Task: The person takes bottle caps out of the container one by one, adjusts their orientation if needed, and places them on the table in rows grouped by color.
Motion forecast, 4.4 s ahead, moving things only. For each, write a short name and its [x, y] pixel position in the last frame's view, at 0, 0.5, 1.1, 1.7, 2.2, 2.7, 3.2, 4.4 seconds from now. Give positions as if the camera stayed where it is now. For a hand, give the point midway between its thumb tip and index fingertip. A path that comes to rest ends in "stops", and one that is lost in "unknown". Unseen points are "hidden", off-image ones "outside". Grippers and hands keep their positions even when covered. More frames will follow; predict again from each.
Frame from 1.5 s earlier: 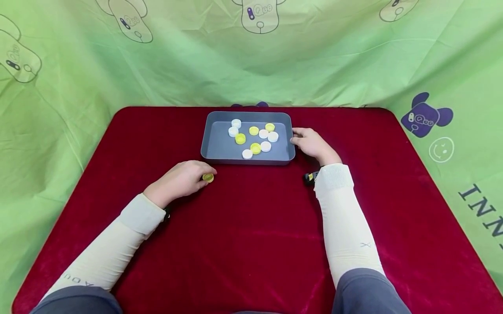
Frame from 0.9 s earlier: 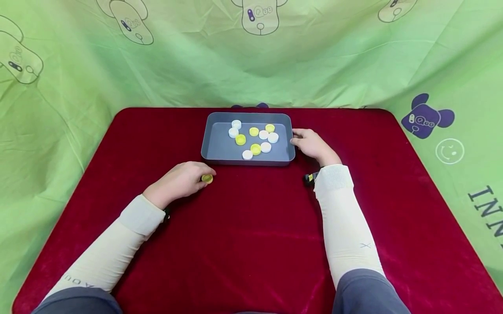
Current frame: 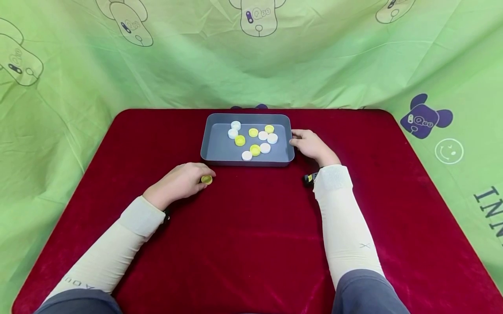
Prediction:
left hand: [214, 182] [214, 179] [216, 166] [223, 155] [228, 149] [234, 147] [239, 145] [246, 141]

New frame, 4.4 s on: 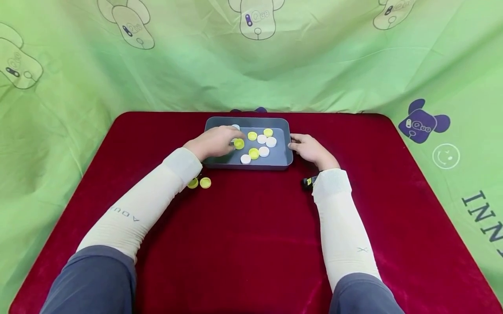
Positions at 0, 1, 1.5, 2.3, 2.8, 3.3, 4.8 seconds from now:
yellow bottle cap: [239, 144] [239, 144] [239, 144] [239, 144] [238, 144] [233, 145] [226, 150]
left hand: [245, 142] [247, 146] [248, 146] [247, 147] [246, 148] [241, 147] [235, 152]

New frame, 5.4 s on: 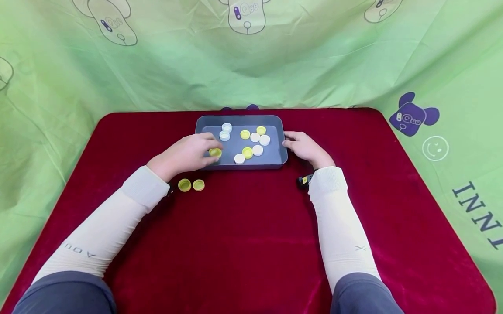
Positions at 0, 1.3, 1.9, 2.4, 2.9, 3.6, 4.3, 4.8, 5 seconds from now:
yellow bottle cap: [215, 153] [211, 164] [210, 166] [210, 170] [210, 175] [210, 180] stops
left hand: [224, 155] [220, 165] [218, 169] [218, 172] [218, 177] [217, 182] [217, 185] stops

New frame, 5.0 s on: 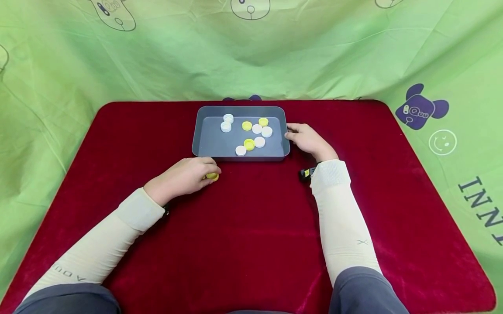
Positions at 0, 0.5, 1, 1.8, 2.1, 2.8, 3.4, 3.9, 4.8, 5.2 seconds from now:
left hand: [219, 179] [219, 180] [220, 180] [219, 177] [221, 172] [228, 161] [236, 155] [244, 149] [253, 144] [257, 143]

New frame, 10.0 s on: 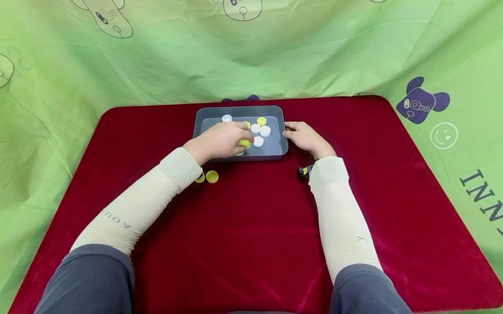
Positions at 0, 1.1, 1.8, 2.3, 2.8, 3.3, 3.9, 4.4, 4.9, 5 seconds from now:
yellow bottle cap: [244, 143] [240, 151] [237, 156] [233, 159] [229, 163] [225, 167] [224, 170] [224, 173] stops
left hand: [253, 146] [248, 154] [246, 159] [242, 162] [238, 166] [234, 170] [233, 173] stops

